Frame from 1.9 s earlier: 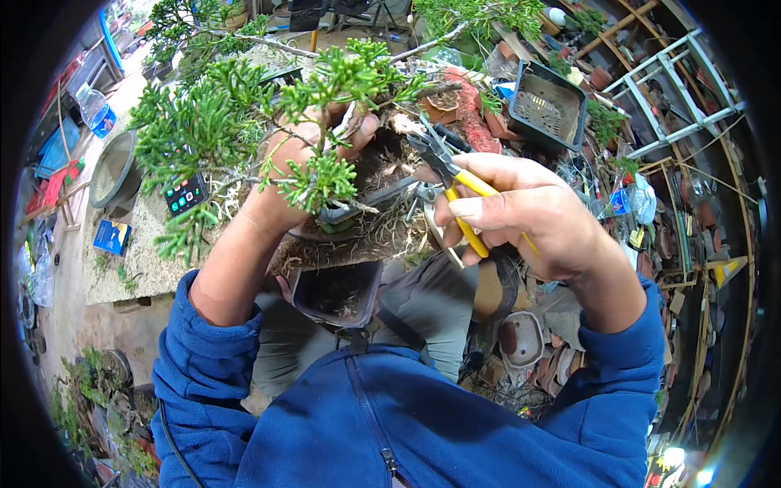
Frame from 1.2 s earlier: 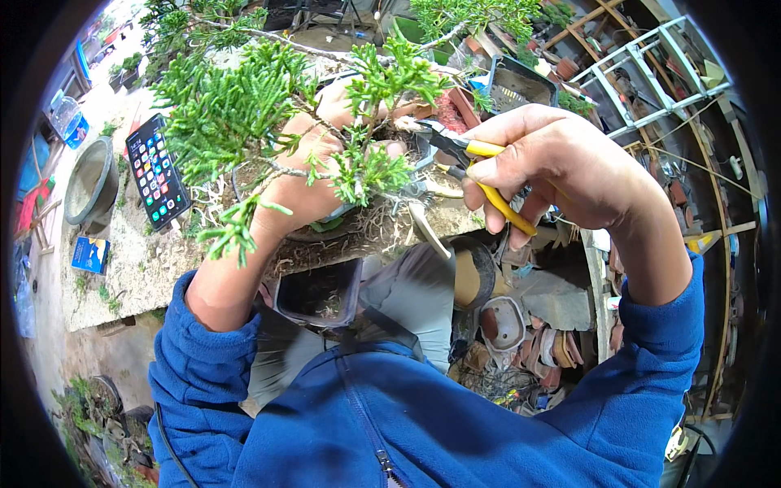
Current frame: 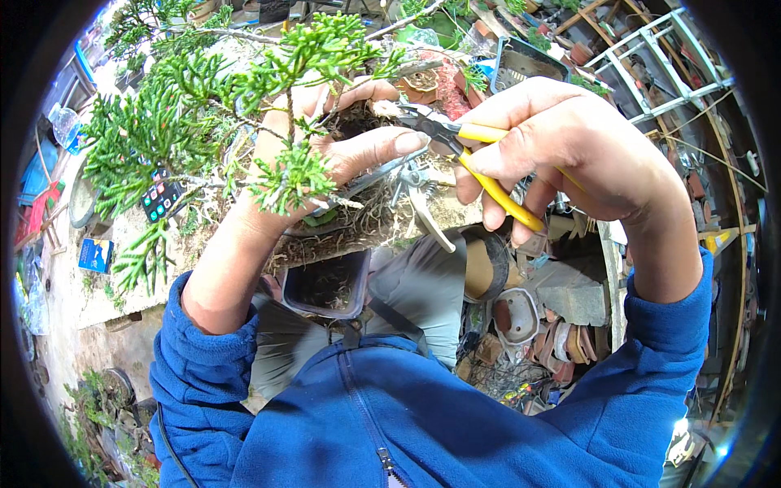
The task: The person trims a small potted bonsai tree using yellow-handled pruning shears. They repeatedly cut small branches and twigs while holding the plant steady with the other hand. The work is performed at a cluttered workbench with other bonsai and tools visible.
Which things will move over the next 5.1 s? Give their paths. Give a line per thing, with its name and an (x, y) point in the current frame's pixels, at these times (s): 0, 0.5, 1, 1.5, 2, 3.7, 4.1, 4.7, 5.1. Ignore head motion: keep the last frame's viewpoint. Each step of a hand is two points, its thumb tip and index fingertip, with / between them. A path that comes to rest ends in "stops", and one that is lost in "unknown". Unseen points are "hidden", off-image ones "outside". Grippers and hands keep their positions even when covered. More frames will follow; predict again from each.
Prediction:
yellow-handled cutters: (466, 145) (466, 144) (467, 140) (466, 128) (422, 178) (398, 161) (422, 169) (394, 161) (416, 156)
juniper bonsai in a gray rectangular pot: (323, 128) (326, 130) (328, 130) (325, 131) (326, 127) (332, 120) (337, 118) (336, 118) (325, 123)
left hand: (396, 147)/(383, 101) (408, 150)/(396, 99) (409, 146)/(395, 99) (410, 146)/(403, 100) (381, 136)/(382, 104) (390, 145)/(378, 94) (382, 127)/(373, 98) (377, 145)/(360, 86) (389, 133)/(363, 90)
right hand: (478, 168)/(467, 183) (479, 167)/(474, 180) (483, 156)/(482, 172) (493, 129)/(491, 168) (417, 227)/(436, 142) (405, 164)/(402, 118) (421, 210)/(394, 186) (398, 171)/(397, 124) (409, 191)/(396, 183)

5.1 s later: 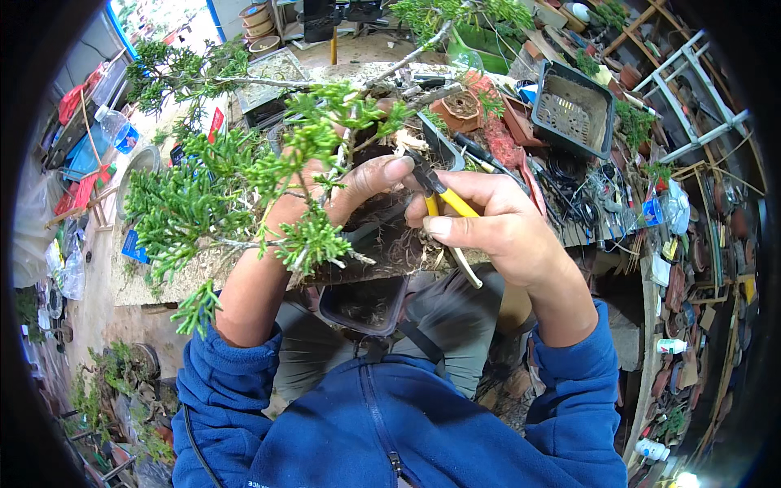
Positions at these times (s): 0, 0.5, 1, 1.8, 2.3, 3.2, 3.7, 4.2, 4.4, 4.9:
yellow-handled cutters: (437, 193) (422, 192) (422, 185) (424, 171) (423, 187) (427, 174) (461, 197) (420, 208) (408, 192) (405, 185)
left hand: (409, 170)/(390, 122) (389, 173)/(372, 156) (391, 178)/(375, 175) (385, 177)/(368, 167) (364, 194)/(357, 186) (409, 179)/(367, 182) (367, 171)/(343, 162) (351, 211)/(350, 143) (372, 205)/(356, 146) (381, 197)/(361, 151)
right hand: (426, 228)/(417, 218) (411, 207)/(410, 169) (427, 195)/(421, 160) (442, 182)/(434, 155) (437, 204)/(430, 168) (438, 193)/(431, 157) (469, 217)/(451, 163) (414, 248)/(382, 191) (409, 236)/(380, 198) (413, 214)/(416, 189)

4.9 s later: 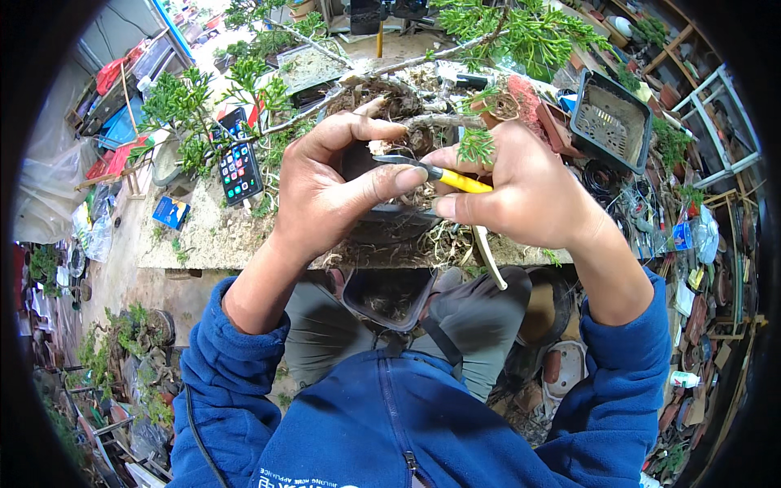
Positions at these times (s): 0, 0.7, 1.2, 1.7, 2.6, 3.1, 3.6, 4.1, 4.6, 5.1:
yellow-handled cutters: (439, 174) (451, 187) (450, 175) (440, 178) (467, 185) stops
left hand: (415, 181)/(399, 136) (406, 191)/(392, 133) (413, 195)/(403, 137) (240, 191)/(222, 178) (241, 140)/(220, 134) (264, 118)/(240, 102) (267, 115)/(254, 97) (267, 114)/(252, 91) (266, 115)/(252, 98) (237, 110)/(229, 103)
right hand: (445, 203)/(450, 180) (455, 222)/(443, 172) (456, 215)/(446, 172) (470, 194)/(446, 151) (459, 219)/(450, 167) (457, 214)/(450, 165) (457, 214)/(448, 164) (456, 212)/(445, 164) stops

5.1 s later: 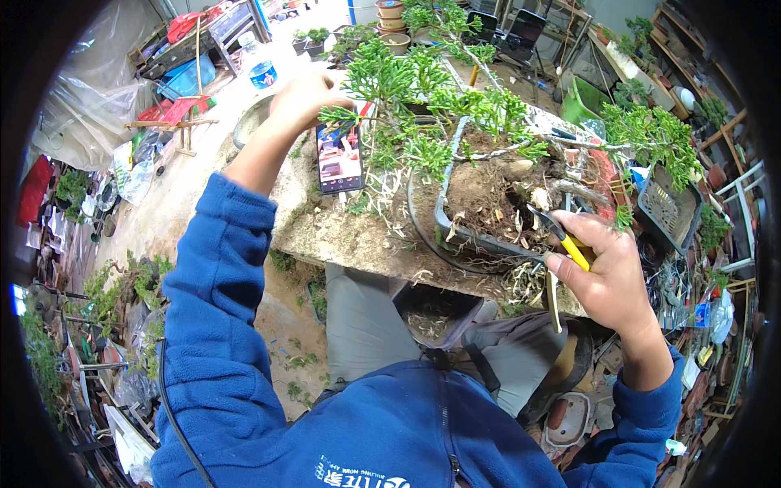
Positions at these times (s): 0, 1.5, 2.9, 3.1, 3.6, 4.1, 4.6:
yellow-handled cutters: (564, 240) (564, 237) (578, 247) (582, 248) (595, 273) (494, 378) (478, 373)
juniper bonsai in a gray rectangular pot: (502, 182) (508, 180) (518, 174) (519, 174) (511, 181) stops
left hand: (349, 100)/(336, 88) (524, 230)/(525, 226) (538, 234)/(531, 231) (534, 240)/(528, 236) (509, 290)/(500, 279) (504, 238)/(487, 236) (508, 210)/(513, 178)
right hand: (552, 263)/(552, 217) (555, 263)/(555, 254) (566, 266)/(561, 248) (569, 267)/(568, 229) (583, 289)/(585, 234) (486, 390)/(475, 359) (473, 363)/(467, 363)

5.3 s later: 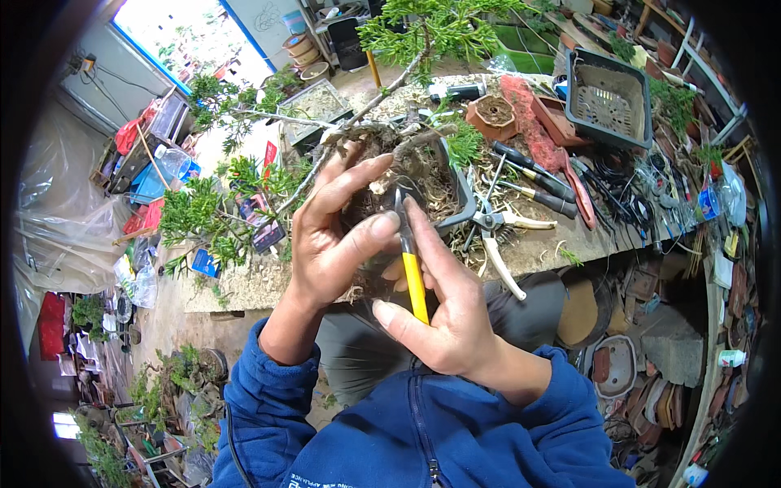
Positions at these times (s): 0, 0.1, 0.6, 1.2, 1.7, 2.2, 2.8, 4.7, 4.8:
yellow-handled cutters: (410, 256) (399, 253) (396, 249) (405, 261) (397, 261) (400, 253) (402, 261) (395, 251) (395, 251)
left hand: (390, 225)/(379, 162) (397, 229)/(384, 161) (400, 231)/(389, 170) (395, 258)/(378, 179) (376, 260)/(365, 182) (376, 253)/(364, 179) (378, 256)/(353, 162) (399, 243)/(380, 154) (399, 243)/(381, 155)
right hand: (383, 312)/(412, 204) (376, 305)/(404, 198) (387, 292)/(402, 199) (418, 286)/(405, 210) (415, 300)/(396, 215) (406, 293)/(396, 215) (403, 308)/(402, 217) (392, 286)/(400, 201) (391, 286)/(400, 201)

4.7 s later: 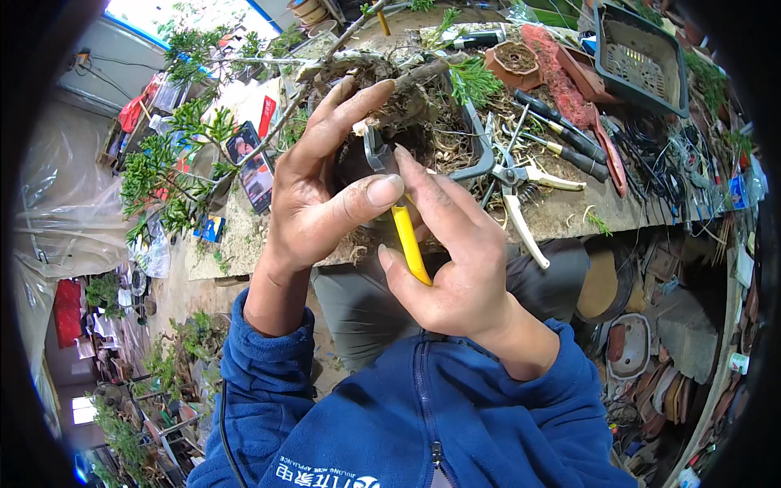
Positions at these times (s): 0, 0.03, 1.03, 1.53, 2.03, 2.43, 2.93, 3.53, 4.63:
yellow-handled cutters: (398, 207) (397, 207) (404, 212) (419, 192) (422, 188) (421, 186) (396, 206) (399, 206) (435, 178)
left hand: (400, 197)/(379, 94) (400, 197)/(379, 95) (399, 194)/(382, 105) (396, 191)/(380, 107) (393, 184)/(380, 111) (396, 179)/(381, 118) (397, 194)/(375, 113) (398, 180)/(379, 100) (392, 184)/(374, 102)
right hand: (395, 248)/(403, 147) (394, 248)/(402, 147) (417, 241)/(409, 153) (451, 211)/(415, 137) (448, 196)/(410, 133) (454, 202)/(406, 137) (412, 262)/(371, 184) (388, 256)/(404, 154) (497, 194)/(395, 159)

